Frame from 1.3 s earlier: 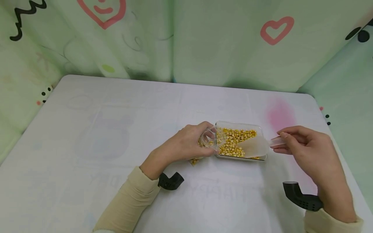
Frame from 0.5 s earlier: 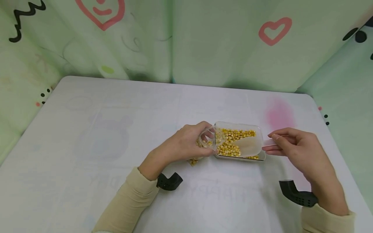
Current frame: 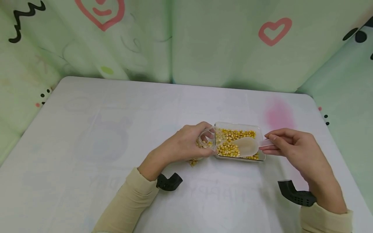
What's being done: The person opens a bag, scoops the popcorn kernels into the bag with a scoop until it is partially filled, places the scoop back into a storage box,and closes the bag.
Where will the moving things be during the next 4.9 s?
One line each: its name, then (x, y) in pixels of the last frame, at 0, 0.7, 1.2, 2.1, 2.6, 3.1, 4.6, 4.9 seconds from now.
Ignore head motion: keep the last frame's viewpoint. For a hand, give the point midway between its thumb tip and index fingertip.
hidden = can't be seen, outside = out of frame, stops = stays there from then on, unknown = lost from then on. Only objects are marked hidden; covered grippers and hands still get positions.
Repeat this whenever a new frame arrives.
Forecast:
translucent plastic scoop: (247, 147) (241, 146) (243, 145) (246, 142) (248, 141) (250, 140) (255, 135) (257, 134)
right hand: (270, 137) (263, 137) (266, 136) (271, 135) (273, 134) (276, 134) (286, 129) (288, 127)

